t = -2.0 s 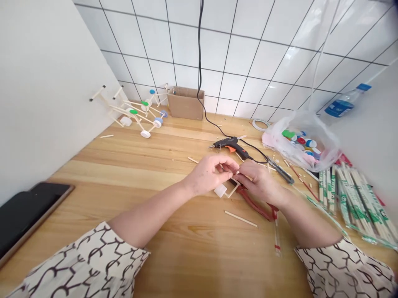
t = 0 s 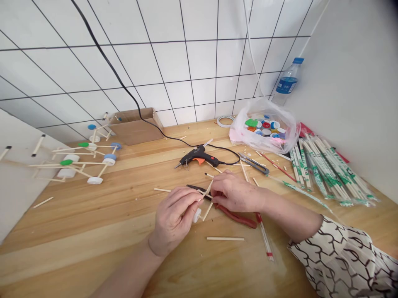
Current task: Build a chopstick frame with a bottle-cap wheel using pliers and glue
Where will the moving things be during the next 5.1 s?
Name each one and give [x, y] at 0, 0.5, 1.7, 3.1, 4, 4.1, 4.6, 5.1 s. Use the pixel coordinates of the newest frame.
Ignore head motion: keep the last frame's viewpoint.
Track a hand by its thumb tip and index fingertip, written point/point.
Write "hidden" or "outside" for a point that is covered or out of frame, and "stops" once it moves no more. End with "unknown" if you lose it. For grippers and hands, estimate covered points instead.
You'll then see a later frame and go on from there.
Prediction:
chopstick frame with white bottle-cap wheel: [204, 203] [204, 203] [203, 204] [203, 206] [195, 208] [196, 207] [199, 205] [201, 205]
left hand: [198, 200]/[206, 199] [198, 200]/[204, 199] [196, 201]/[204, 201] [200, 202]/[204, 204] [190, 190]/[193, 193] [193, 191]/[195, 194] [194, 191]/[199, 191] [195, 190]/[200, 189]
right hand: [215, 198]/[216, 202] [214, 199]/[216, 201] [214, 199]/[215, 202] [206, 198]/[202, 199] [197, 201]/[193, 203] [197, 202]/[193, 203] [204, 201]/[194, 203] [204, 200]/[196, 202]

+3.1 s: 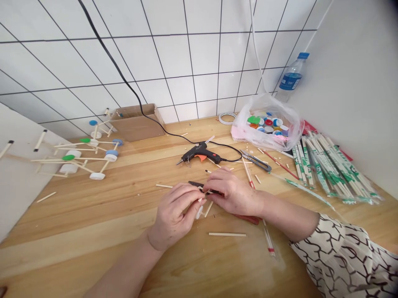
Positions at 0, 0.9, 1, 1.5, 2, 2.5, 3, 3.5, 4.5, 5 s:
left hand: [202, 198]/[207, 200] [192, 186]/[195, 189] [195, 187]/[197, 190] [196, 187]/[201, 187] stops
right hand: [208, 194]/[204, 195] [199, 197]/[195, 198] [200, 197]/[195, 198] [206, 197]/[197, 198] [206, 196]/[198, 198] [207, 194]/[200, 195] [206, 195]/[199, 196] [204, 196]/[197, 195] [205, 196]/[196, 197] [206, 194]/[202, 195]

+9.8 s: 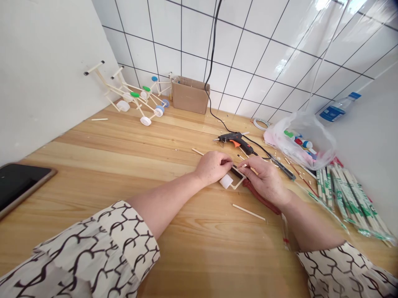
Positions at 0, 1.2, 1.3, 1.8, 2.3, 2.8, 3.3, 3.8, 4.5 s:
left hand: [232, 164]/[234, 168] [232, 164]/[236, 168] [232, 164]/[235, 168] [232, 164]/[235, 168] [232, 163]/[235, 167] [234, 163]/[235, 168] [232, 163]/[234, 167] [246, 163]/[247, 165] [247, 167]/[247, 170]
right hand: [240, 167]/[239, 172] [240, 166]/[240, 172] [240, 167]/[240, 172] [241, 167]/[239, 171] [240, 168]/[238, 170] [240, 168]/[236, 167] [240, 168]/[238, 171] [241, 167]/[241, 174] [252, 176]/[249, 178]

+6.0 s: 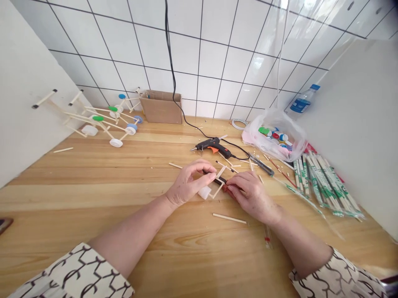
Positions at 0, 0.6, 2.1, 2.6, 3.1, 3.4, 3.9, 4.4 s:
chopstick frame with white bottle-cap wheel: [213, 185] [215, 183] [216, 182] [217, 182] stops
right hand: [229, 185]/[226, 188] [223, 171]/[220, 172] [220, 175]/[216, 176] [221, 176]/[217, 177] [228, 168]/[224, 171] [227, 169]/[227, 173] [229, 183]/[235, 196] [222, 200]/[227, 208]

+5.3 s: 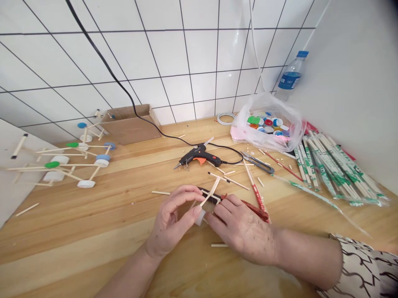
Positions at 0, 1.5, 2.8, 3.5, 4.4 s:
right hand: [218, 223]/[212, 223] [218, 205]/[217, 202] [218, 210]/[216, 213] [227, 191]/[221, 191] [228, 183]/[217, 182]

